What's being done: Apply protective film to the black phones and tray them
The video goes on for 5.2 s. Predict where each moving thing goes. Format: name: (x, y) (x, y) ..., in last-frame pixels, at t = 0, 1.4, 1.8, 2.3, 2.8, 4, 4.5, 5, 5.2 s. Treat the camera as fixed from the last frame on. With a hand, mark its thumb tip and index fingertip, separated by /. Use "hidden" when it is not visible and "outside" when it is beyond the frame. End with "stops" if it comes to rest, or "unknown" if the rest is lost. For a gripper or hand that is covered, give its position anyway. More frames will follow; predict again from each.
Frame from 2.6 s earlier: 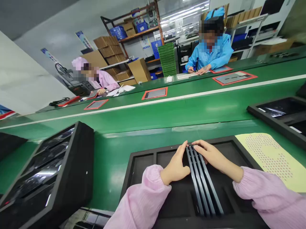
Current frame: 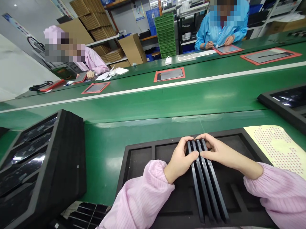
black phone: (196, 181) (202, 172) (216, 212) outside outside (264, 170) (249, 205) stops
black phone: (202, 181) (212, 180) hidden hidden hidden outside outside outside outside
black phone: (208, 181) (220, 182) hidden hidden hidden hidden hidden hidden hidden
black phone: (214, 180) (227, 182) hidden hidden hidden hidden hidden hidden hidden
left hand: (200, 153)/(194, 141) outside/(214, 205) (207, 217)/(206, 181) outside outside/(211, 227) outside/(193, 207) outside outside/(216, 224) (196, 211)/(205, 200)
right hand: (198, 153)/(194, 142) (202, 169)/(199, 140) (220, 191)/(217, 148) outside/(218, 228) unknown

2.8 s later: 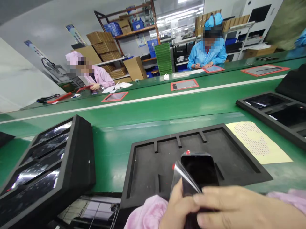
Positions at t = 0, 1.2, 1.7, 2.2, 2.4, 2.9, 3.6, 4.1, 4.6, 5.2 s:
black phone: (201, 181) (237, 147) (217, 154) stops
black phone: hidden (189, 190) (215, 197) (204, 183) (202, 191) (199, 188) (201, 156) (187, 146) stops
black phone: hidden hidden hidden hidden hidden hidden (164, 181) (199, 190) (195, 184) (191, 185)
left hand: (201, 201)/(199, 180) (186, 183)/(187, 175) (210, 210)/(210, 185) (203, 191)/(201, 176) (187, 164)/(194, 163) (181, 163)/(187, 162) (161, 174)/(159, 171) (198, 204)/(200, 181) (193, 189)/(193, 178) (179, 165)/(185, 161)
right hand: outside/(203, 226) (236, 139)/(233, 133) (209, 157)/(204, 161) unknown

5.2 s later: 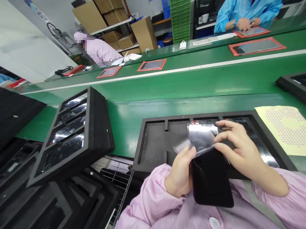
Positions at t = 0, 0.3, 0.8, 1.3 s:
black phone: (209, 165) (197, 160) (180, 145) (171, 139)
black phone: hidden (174, 133) (154, 157) (191, 167)
left hand: (198, 144)/(203, 142) (185, 145)/(188, 139) (153, 154)/(152, 146) (191, 179)/(195, 163)
right hand: (218, 138)/(218, 141) (202, 150)/(210, 153) (183, 137)/(193, 138) (199, 148)/(196, 155)

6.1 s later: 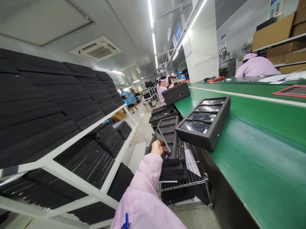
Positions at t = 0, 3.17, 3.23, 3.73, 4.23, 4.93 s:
black foam tray: (203, 116) (233, 167) (237, 166) outside hidden hidden
black phone with gold camera rings: hidden (201, 188) (201, 181) (276, 184) (303, 206) (274, 182)
black phone with blue camera rings: hidden (223, 175) (223, 171) outside outside outside

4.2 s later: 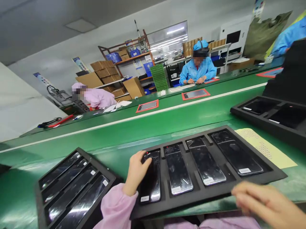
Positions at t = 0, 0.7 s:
black phone with gold camera rings: (151, 177) (139, 181)
black phone with blue camera rings: (236, 153) (223, 155)
left hand: (149, 159)/(147, 153) (137, 168)/(133, 154)
right hand: (231, 194)/(237, 207) (214, 142)/(211, 135)

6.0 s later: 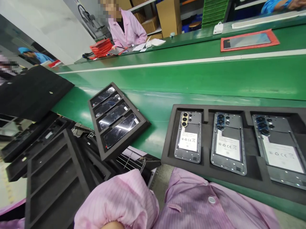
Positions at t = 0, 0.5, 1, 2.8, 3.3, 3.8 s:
black foam tray: (249, 145) (249, 145) (240, 151) (247, 149) (247, 149) (235, 158)

